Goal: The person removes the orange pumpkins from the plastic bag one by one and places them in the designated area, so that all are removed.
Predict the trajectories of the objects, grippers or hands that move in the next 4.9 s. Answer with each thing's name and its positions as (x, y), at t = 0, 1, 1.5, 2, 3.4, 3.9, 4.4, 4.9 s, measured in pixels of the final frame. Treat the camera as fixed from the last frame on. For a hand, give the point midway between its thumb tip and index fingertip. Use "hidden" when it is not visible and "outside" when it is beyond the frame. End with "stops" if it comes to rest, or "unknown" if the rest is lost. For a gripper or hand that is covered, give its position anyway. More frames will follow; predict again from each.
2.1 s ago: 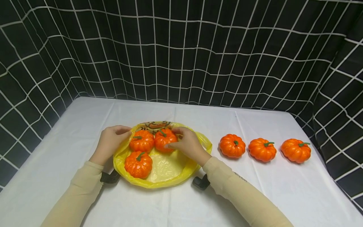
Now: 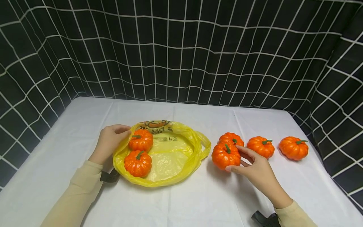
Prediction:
small orange pumpkin: (226, 156) (237, 168) (240, 171) stops
right hand: (235, 151) (244, 162) (247, 165) (248, 166) (197, 150) (169, 153) (156, 156) (154, 158)

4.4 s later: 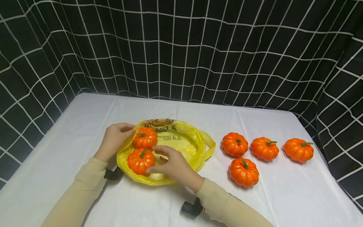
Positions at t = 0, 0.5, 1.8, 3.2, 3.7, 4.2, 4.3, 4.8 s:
small orange pumpkin: (141, 161) (142, 162) (147, 163) (218, 158) (244, 158) (264, 160) (267, 161) (276, 166)
right hand: (159, 154) (157, 156) (160, 154) (228, 152) (254, 152) (272, 156) (275, 157) (284, 159)

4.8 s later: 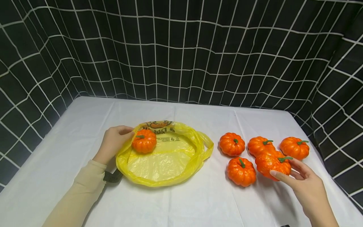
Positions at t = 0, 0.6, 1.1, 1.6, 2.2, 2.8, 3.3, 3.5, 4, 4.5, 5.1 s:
small orange pumpkin: (273, 165) (275, 170) (275, 172) stops
right hand: (280, 157) (282, 162) (281, 164) (281, 165) (281, 165) (268, 144) (210, 138) (196, 139) (174, 142) (164, 138) (158, 137)

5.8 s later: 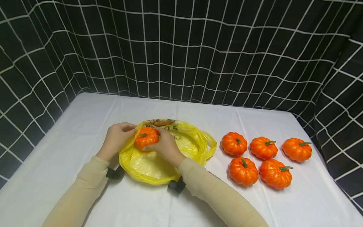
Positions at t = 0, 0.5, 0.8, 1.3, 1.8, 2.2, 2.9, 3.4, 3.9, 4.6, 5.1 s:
small orange pumpkin: (147, 139) (148, 140) (155, 143) (176, 148) (192, 153) (203, 150) (229, 149) (259, 150) (288, 151) (312, 160) (314, 168)
right hand: (159, 134) (163, 136) (169, 138) (190, 143) (205, 147) (215, 146) (241, 145) (269, 147) (296, 149) (319, 156) (321, 164)

